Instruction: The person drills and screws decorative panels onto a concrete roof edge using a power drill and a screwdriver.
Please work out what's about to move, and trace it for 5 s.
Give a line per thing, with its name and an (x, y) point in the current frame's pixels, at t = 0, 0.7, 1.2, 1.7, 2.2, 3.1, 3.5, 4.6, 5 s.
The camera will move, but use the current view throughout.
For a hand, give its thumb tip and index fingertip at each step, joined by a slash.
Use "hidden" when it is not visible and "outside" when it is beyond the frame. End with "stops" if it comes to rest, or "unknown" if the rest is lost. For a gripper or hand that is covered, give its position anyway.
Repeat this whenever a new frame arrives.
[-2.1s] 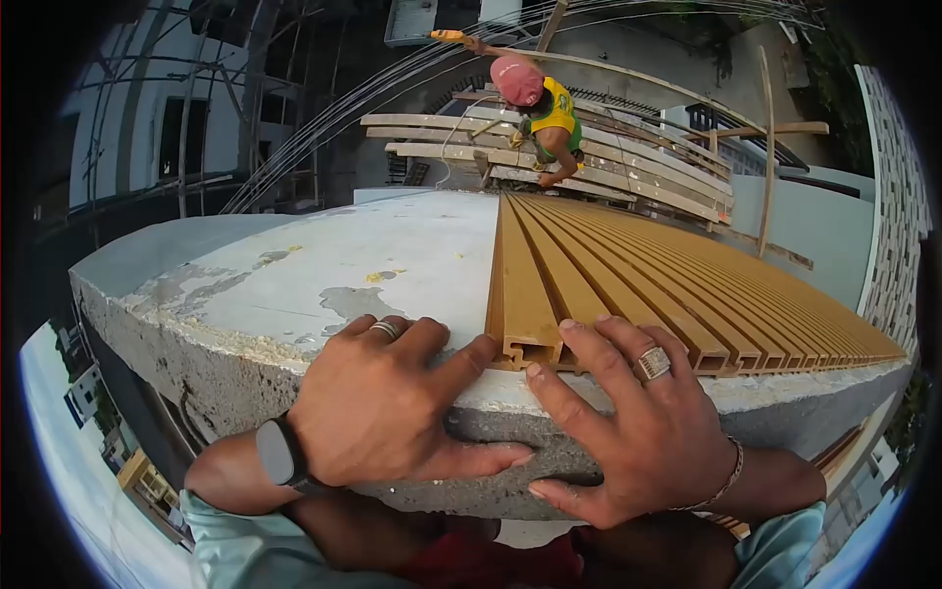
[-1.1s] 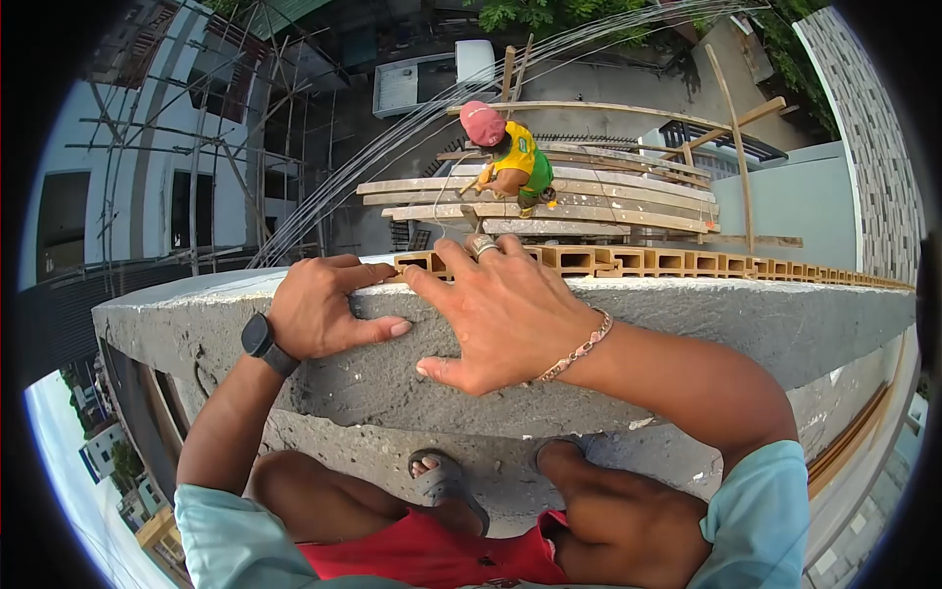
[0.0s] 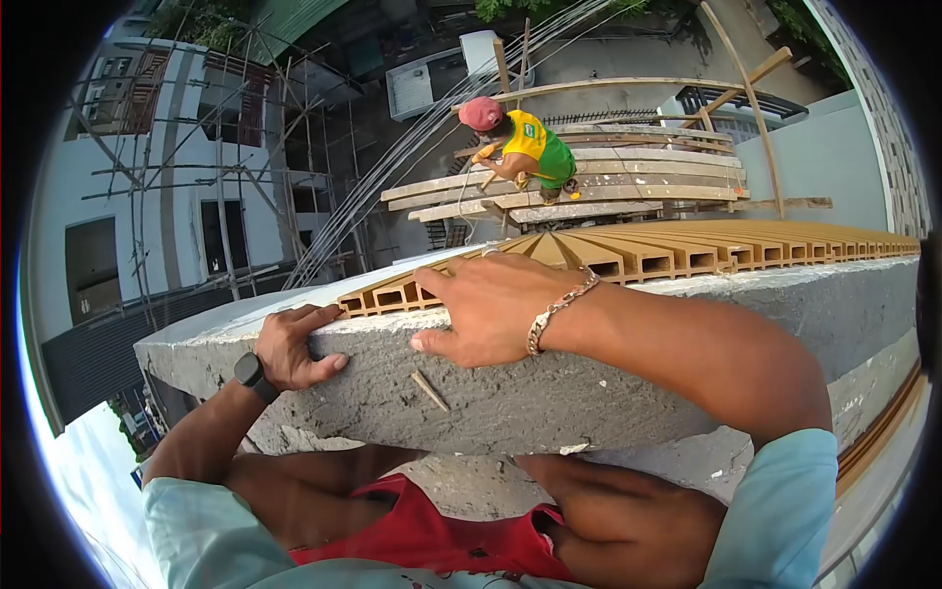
left hand: (343, 362)/(335, 311) (349, 368)/(344, 310) (348, 366)/(344, 314) (350, 367)/(347, 318) (351, 367)/(341, 321) (318, 345)/(348, 312) (391, 172)/(387, 183) (402, 180)/(393, 176) (404, 123)/(390, 128)

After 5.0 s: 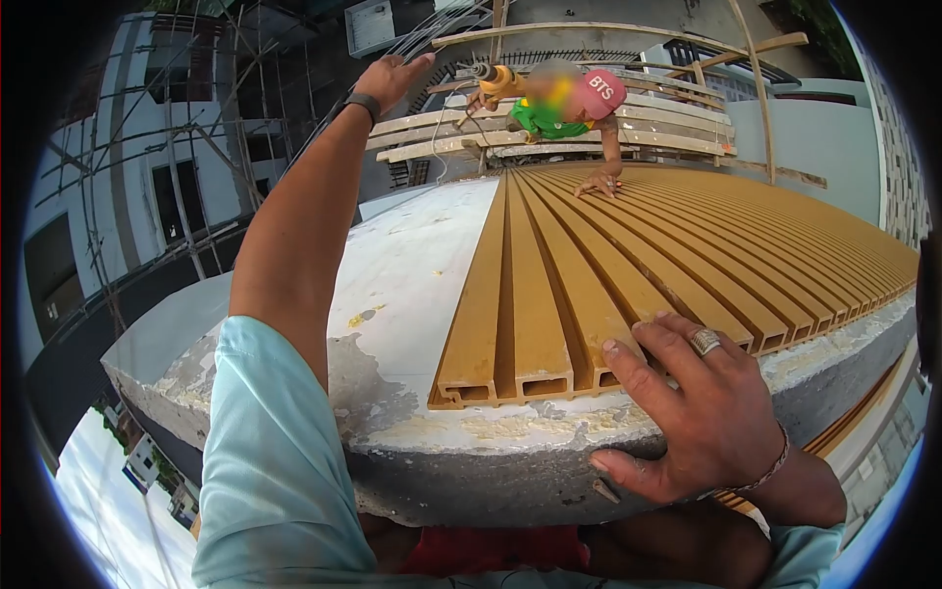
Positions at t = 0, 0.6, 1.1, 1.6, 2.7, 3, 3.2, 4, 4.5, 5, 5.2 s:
yellow power drill: (496, 84) (475, 97) (485, 110) (390, 126) (225, 274) (173, 312) (127, 469) (325, 51) (388, 67) (421, 87) (424, 91)
left hand: (433, 58)/(401, 63) (434, 122)/(463, 64) (436, 132)/(435, 120) (321, 189)/(311, 169) (241, 345)/(226, 294) (208, 364)/(186, 299) (182, 345)/(169, 291) (356, 113)/(417, 111) (372, 82)/(444, 89) (429, 81)/(446, 106) (436, 90)/(450, 114)
right hand: (601, 454)/(622, 354) (601, 461)/(624, 367) (612, 444)/(630, 357) (634, 401)/(640, 278) (391, 186)/(367, 127) (390, 117)/(362, 54) unknown

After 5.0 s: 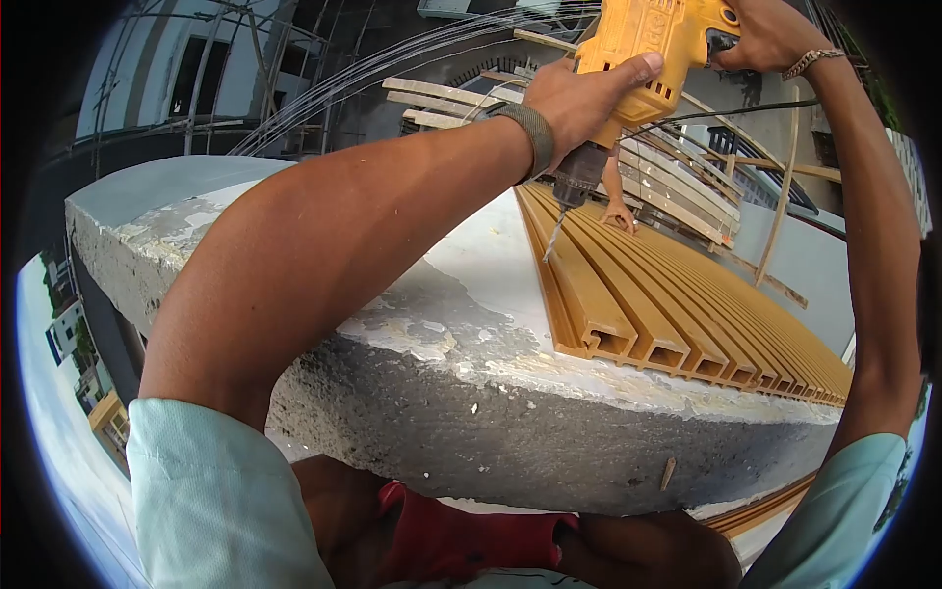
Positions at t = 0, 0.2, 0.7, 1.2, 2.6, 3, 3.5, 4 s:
left hand: (657, 69)/(614, 90) (646, 76)/(608, 99) (639, 81)/(603, 104) (641, 85)/(604, 105) (639, 90)/(602, 102) (637, 92)/(602, 104) (650, 97)/(609, 105) (650, 100)/(609, 103)
right hand: (724, 63)/(716, 11) (715, 63)/(710, 15) (709, 73)/(707, 24) (707, 75)/(699, 24) (716, 73)/(686, 21) (714, 71)/(676, 18) (714, 74)/(692, 31) (717, 77)/(700, 36)

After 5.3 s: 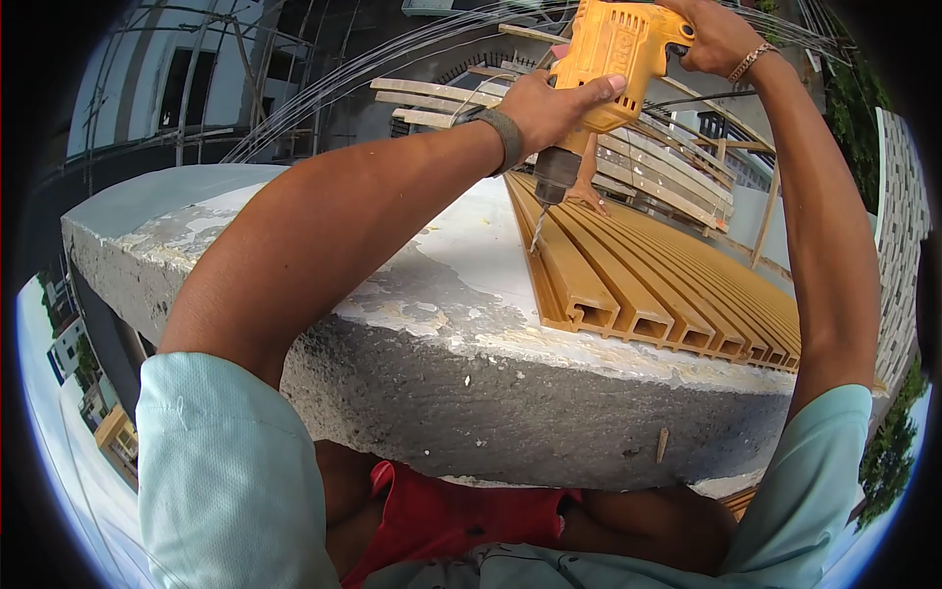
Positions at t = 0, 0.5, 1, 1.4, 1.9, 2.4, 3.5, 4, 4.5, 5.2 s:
left hand: (622, 92)/(584, 95) (621, 92)/(582, 93) (618, 89)/(580, 95) (618, 89)/(577, 99) (617, 91)/(574, 98) (618, 90)/(575, 98) (615, 56)/(583, 73) stops
right hand: (688, 59)/(674, 23) (689, 58)/(674, 25) (688, 58)/(655, 10) (688, 59)/(657, 11) (684, 55)/(653, 10) (687, 56)/(657, 12) (684, 57)/(651, 15) (686, 53)/(664, 22) (680, 55)/(659, 21) (677, 57)/(654, 22)

